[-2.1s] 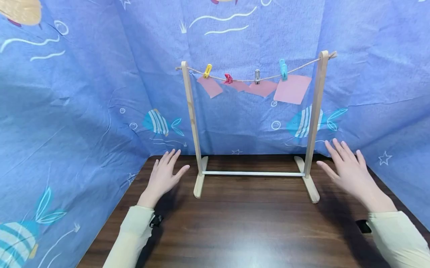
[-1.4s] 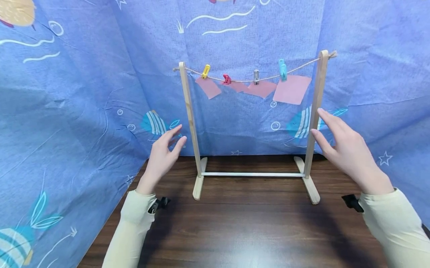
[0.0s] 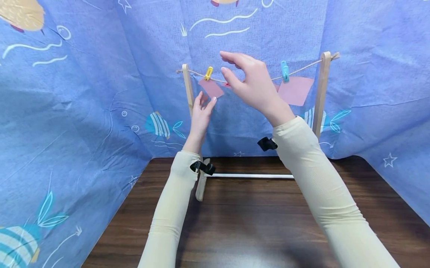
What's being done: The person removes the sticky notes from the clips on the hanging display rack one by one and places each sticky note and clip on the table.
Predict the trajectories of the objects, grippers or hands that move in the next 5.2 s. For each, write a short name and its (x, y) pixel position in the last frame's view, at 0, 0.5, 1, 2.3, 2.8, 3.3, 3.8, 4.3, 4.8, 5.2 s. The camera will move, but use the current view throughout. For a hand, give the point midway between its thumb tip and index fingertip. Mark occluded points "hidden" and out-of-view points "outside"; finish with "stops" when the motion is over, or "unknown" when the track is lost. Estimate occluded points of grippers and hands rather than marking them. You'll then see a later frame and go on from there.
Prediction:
pink sticky note: (212, 89) (214, 90) (212, 95) (212, 96) (212, 96) (213, 98) (214, 99) (214, 100) (208, 100) (194, 101)
yellow clothespin: (209, 74) (209, 74) (209, 74) (206, 76) (206, 77) (207, 68) (207, 67) (209, 64) (215, 66) (245, 65)
left hand: (208, 93) (213, 96) (213, 106) (214, 107) (214, 107) (215, 109) (215, 110) (214, 112) (208, 112) (192, 113)
right hand: (221, 60) (215, 59) (212, 55) (206, 64) (205, 64) (206, 57) (206, 55) (208, 55) (214, 57) (247, 55)

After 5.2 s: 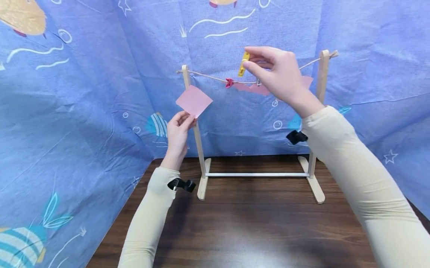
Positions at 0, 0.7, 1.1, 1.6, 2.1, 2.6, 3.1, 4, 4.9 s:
pink sticky note: (194, 101) (167, 116) (172, 135) (177, 153) (182, 166) (185, 176) (184, 180) (189, 184) (191, 186)
yellow clothespin: (244, 64) (333, 94) (349, 124) (355, 149) (358, 170) (343, 181) (336, 186) (325, 188) (324, 188)
left hand: (193, 113) (163, 128) (163, 141) (168, 159) (173, 171) (176, 181) (175, 186) (180, 188) (182, 190)
right hand: (246, 55) (336, 85) (349, 113) (358, 140) (361, 161) (345, 171) (338, 177) (326, 181) (325, 181)

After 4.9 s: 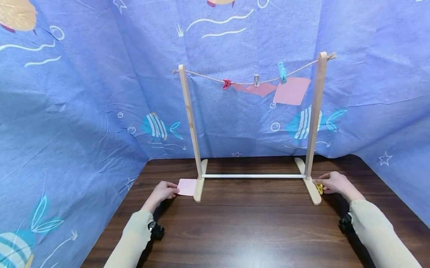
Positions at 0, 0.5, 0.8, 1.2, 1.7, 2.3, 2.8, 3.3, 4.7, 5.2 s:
left hand: (178, 191) (178, 191) (177, 191) (175, 189) (168, 174) (170, 167) (187, 153) (203, 139) (220, 85) (223, 89)
right hand: (320, 182) (321, 182) (321, 182) (323, 182) (331, 163) (320, 158) (295, 149) (269, 135) (258, 86) (252, 75)

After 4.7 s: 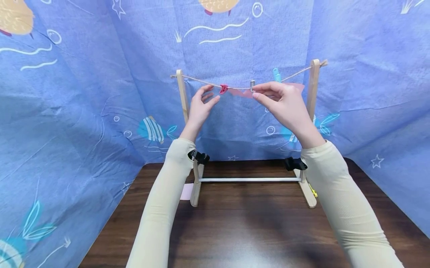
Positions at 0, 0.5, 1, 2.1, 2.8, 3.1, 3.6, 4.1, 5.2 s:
pink sticky note: (238, 92) (232, 95) (231, 100) (230, 104) (229, 104) (229, 104) (229, 106) (228, 110) (183, 127)
red clothespin: (224, 89) (224, 89) (224, 89) (224, 84) (223, 85) (224, 83) (226, 74) (234, 77) (310, 104)
left hand: (216, 89) (220, 93) (218, 99) (218, 102) (218, 103) (218, 103) (219, 105) (217, 110) (170, 127)
right hand: (254, 91) (248, 80) (236, 76) (222, 77) (220, 76) (221, 74) (224, 65) (233, 67) (312, 96)

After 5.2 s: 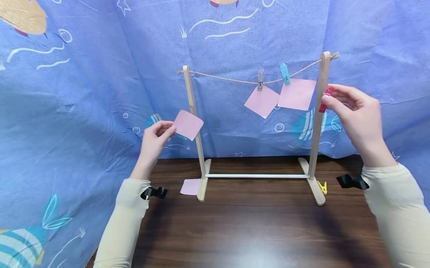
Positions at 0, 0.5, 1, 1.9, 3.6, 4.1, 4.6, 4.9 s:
pink sticky note: (188, 125) (171, 134) (166, 143) (168, 167) (172, 182) (171, 182) stops
red clothespin: (325, 100) (353, 117) (360, 137) (355, 179) hidden (341, 191) stops
left hand: (174, 125) (159, 137) (155, 148) (157, 172) (160, 188) (159, 188) (155, 180) (153, 166)
right hand: (328, 92) (360, 109) (365, 131) (356, 172) unknown

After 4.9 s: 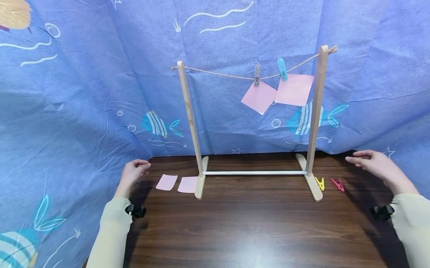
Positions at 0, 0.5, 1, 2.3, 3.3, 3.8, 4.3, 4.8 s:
left hand: (148, 165) (163, 141) (190, 121) (246, 100) (243, 99) stops
right hand: (355, 156) (354, 134) (341, 107) (286, 65) (261, 64) (256, 66) stops

